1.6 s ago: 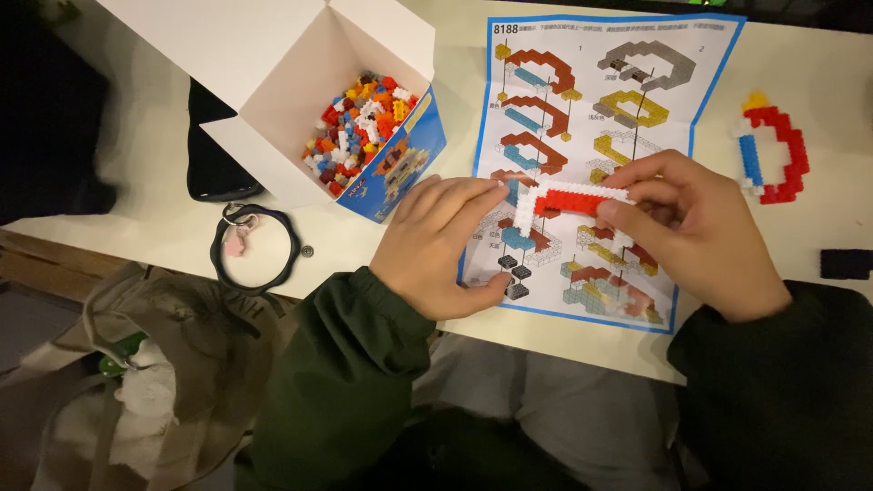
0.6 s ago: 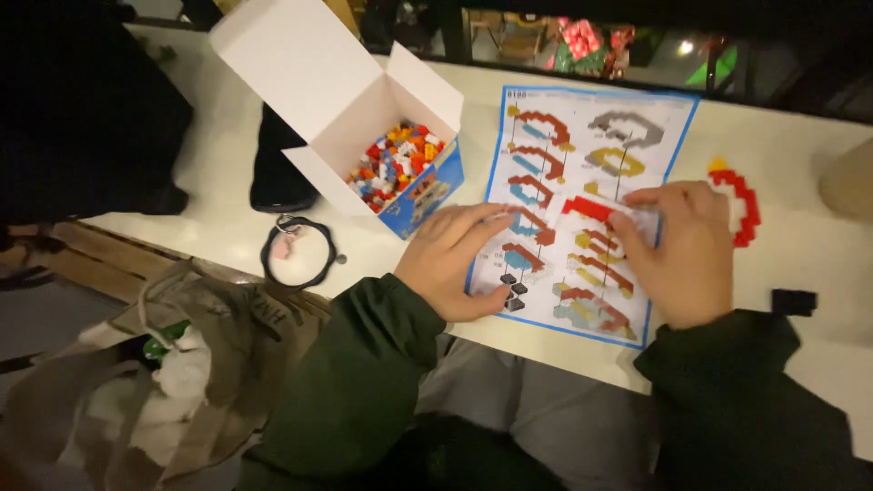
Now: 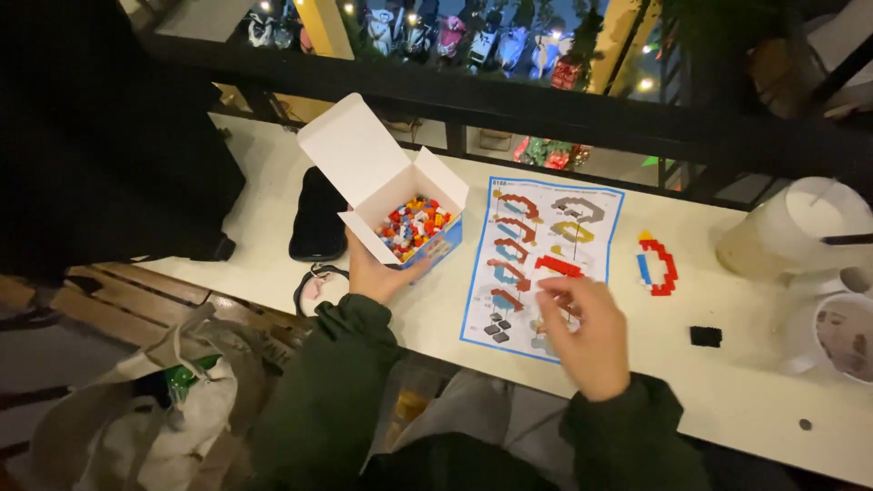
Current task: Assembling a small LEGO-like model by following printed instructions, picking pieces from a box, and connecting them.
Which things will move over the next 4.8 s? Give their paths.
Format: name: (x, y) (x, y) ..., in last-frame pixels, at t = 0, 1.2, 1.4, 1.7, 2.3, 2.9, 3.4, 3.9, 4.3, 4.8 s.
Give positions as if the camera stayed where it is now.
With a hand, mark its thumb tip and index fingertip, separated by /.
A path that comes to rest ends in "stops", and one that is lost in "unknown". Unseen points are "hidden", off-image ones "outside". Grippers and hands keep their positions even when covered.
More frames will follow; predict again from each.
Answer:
open cardboard box of bricks: (409, 222) (531, 357) (532, 357) (531, 352) (527, 334) (518, 305) (527, 303) (531, 319) (534, 317) (516, 307)
left hand: (433, 273)/(359, 210) (537, 400)/(497, 306) (534, 404)/(490, 311) (534, 404)/(493, 307) (529, 380)/(488, 299) (480, 260)/(529, 262) (489, 262)/(540, 262) (501, 275)/(527, 271) (502, 278)/(515, 289) (519, 276)/(546, 278)
right hand: (543, 299)/(544, 287) (526, 366)/(536, 355) (527, 364)/(533, 355) (518, 345)/(511, 341) (502, 333)/(508, 331) (645, 326)/(645, 320) (663, 336)/(682, 305) (507, 321)/(503, 314) (497, 320)/(494, 313) (656, 345)/(658, 337)

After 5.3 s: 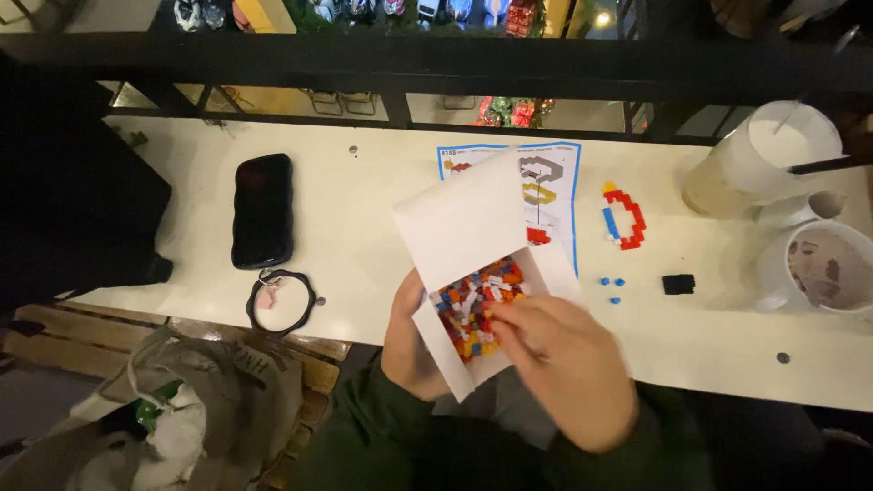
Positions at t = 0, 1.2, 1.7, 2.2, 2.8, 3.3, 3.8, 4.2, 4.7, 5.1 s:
open cardboard box of bricks: (484, 307) (476, 301) (476, 306) (508, 314) (526, 312) (514, 316) (341, 236) (344, 226) stops
small blue brick: hidden (501, 313) (614, 290) stops
small blue brick: hidden hidden hidden hidden hidden (495, 311) (648, 311) (619, 296) stops
left hand: (426, 277)/(484, 247) (443, 266)/(478, 266) (428, 261)/(478, 243) (478, 300)/(485, 262) (508, 343)/(472, 280) (507, 351)/(459, 275) (375, 278)/(290, 242) (376, 281)/(291, 236) (451, 322)/(456, 293) (457, 315)/(470, 285)
right hand: (503, 328)/(497, 308) (516, 319)/(519, 313) (641, 303)/(643, 293) (536, 340)/(529, 324) (500, 308)/(496, 307) (503, 320)/(502, 309) (648, 318)/(650, 316) (617, 304)/(631, 297) (501, 315)/(495, 299) (486, 318)/(475, 293)

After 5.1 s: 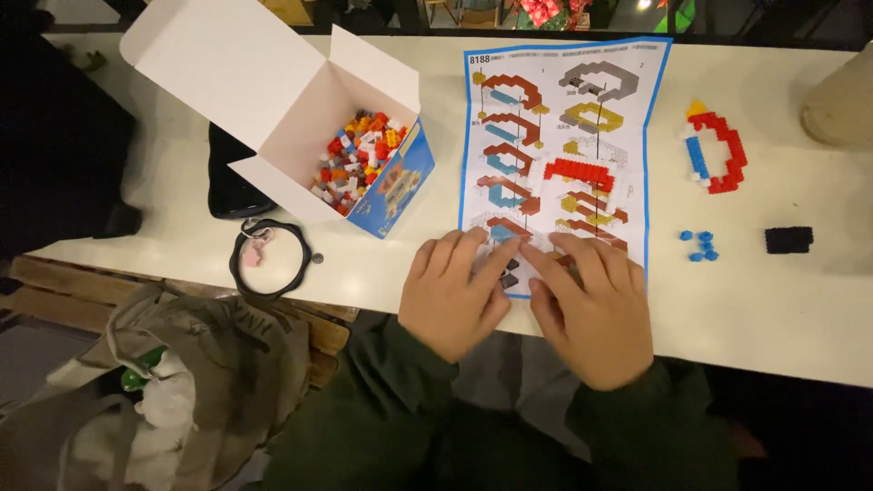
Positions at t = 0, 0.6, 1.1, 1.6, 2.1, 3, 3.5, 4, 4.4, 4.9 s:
small blue brick: (686, 236) (686, 236) (686, 236) (686, 236) (686, 236) (693, 237) (603, 249) (609, 251) (612, 248) (615, 243)
small blue brick: (696, 256) (696, 256) (696, 256) (696, 256) (696, 256) (676, 246) (604, 249) (609, 246) (611, 243) (614, 239)
left hand: (498, 280)/(518, 242) (511, 279)/(513, 238) (505, 278)/(506, 232) (506, 277)/(509, 221) (529, 271)/(527, 211) (691, 246)/(707, 231) (597, 257)/(610, 236) (605, 260)/(615, 236) (608, 258)/(617, 232) (610, 253)/(616, 227)
right hand: (536, 284)/(523, 252) (540, 276)/(532, 249) (543, 278)/(535, 251) (587, 294)/(577, 272) (829, 340)/(829, 310) (695, 264)/(699, 249) (612, 266)/(607, 246) (625, 259)/(617, 237) (626, 257)/(621, 234) (630, 255)/(628, 231)

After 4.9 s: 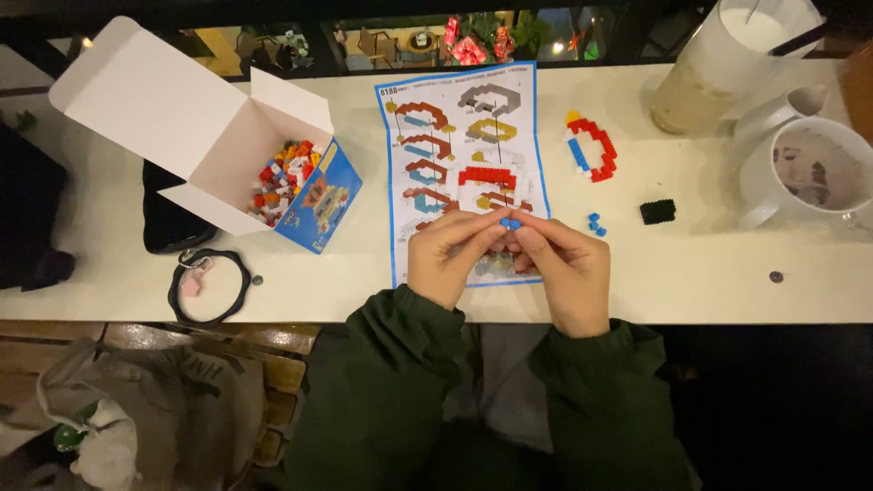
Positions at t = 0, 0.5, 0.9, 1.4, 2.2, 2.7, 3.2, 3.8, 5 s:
left hand: (502, 230)/(502, 208) (501, 229)/(501, 208) (508, 235)/(507, 213) (506, 234)/(506, 212) (506, 233)/(506, 213) (504, 234)/(507, 213) (507, 238)/(512, 224) (511, 239)/(514, 221) (496, 231)/(504, 221)

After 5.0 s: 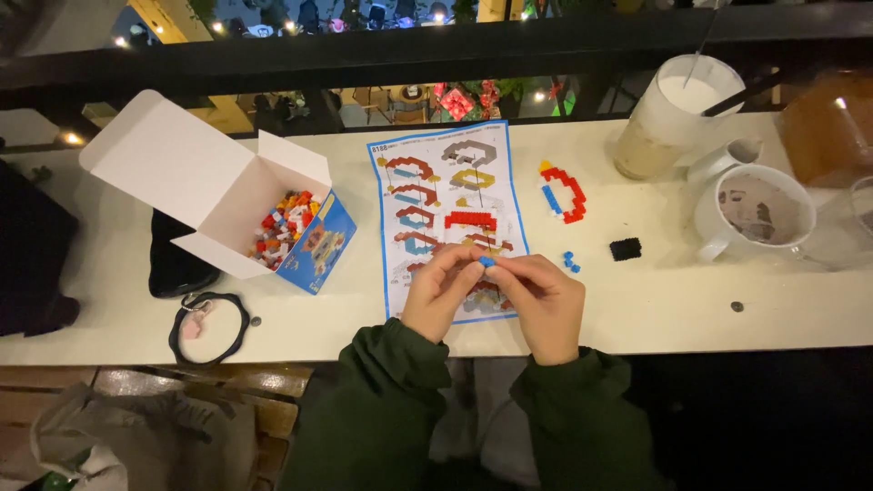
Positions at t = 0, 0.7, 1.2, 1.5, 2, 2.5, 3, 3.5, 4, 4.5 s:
small blue brick: (484, 261) (477, 263) (489, 234) (479, 204) (488, 214) (486, 219) (488, 219) (487, 223) (484, 228) (481, 210)
small blue brick: (491, 262) (484, 264) (495, 237) (487, 204) (493, 214) (492, 221) (494, 221) (492, 223) (491, 230) (483, 211)
small blue brick: (574, 269) (574, 269) (539, 256) (521, 214) (500, 220) (498, 220) (498, 221) (498, 222) (497, 230) (486, 211)
left hand: (479, 266)/(487, 256) (476, 269)/(476, 262) (495, 247)/(494, 225) (489, 215)/(486, 195) (491, 222)/(489, 201) (487, 226)/(485, 203) (488, 225)/(485, 203) (491, 226)/(491, 206) (493, 233)/(488, 204) (474, 216)/(483, 202)
right hand: (489, 266)/(495, 257) (585, 277)/(592, 255) (532, 263)/(545, 252) (506, 222)/(520, 211) (500, 227)/(502, 219) (501, 231)/(502, 223) (499, 231)/(500, 222) (498, 235)/(502, 223) (497, 244)/(503, 229) (584, 258)/(583, 247)

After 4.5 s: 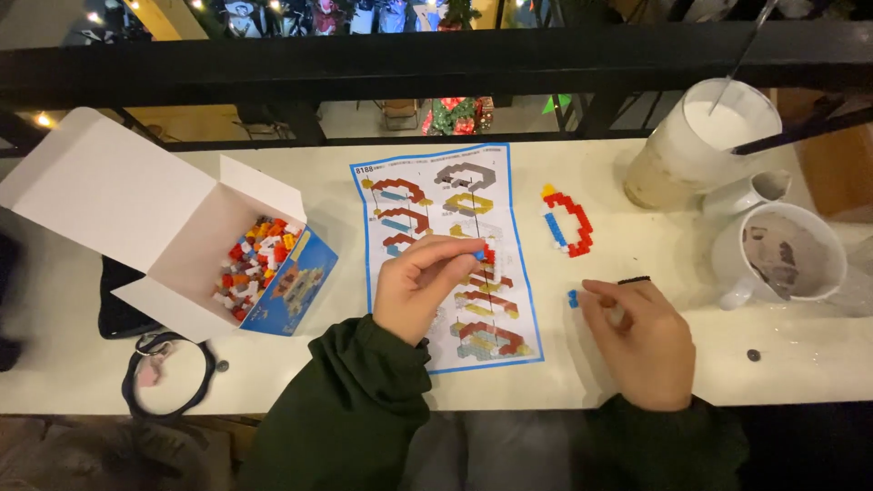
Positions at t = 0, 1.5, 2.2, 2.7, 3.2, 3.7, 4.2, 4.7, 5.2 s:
small blue brick: (477, 254) (469, 268) (470, 269) (468, 269) (471, 269) (465, 266) stops
small blue brick: (573, 295) (573, 295) (573, 295) (573, 295) (573, 295) (504, 271) (498, 273) stops
small blue brick: (574, 303) (496, 271) (493, 270) (493, 272) (493, 273) (487, 267) stops
left hand: (469, 261)/(480, 245) (482, 274)/(480, 243) stops
right hand: (590, 301)/(588, 287) (501, 282)/(507, 258) (500, 282)/(503, 264) (492, 281)/(489, 267) (577, 317)/(583, 288) (495, 285)/(507, 268) (498, 289)/(502, 261) stops

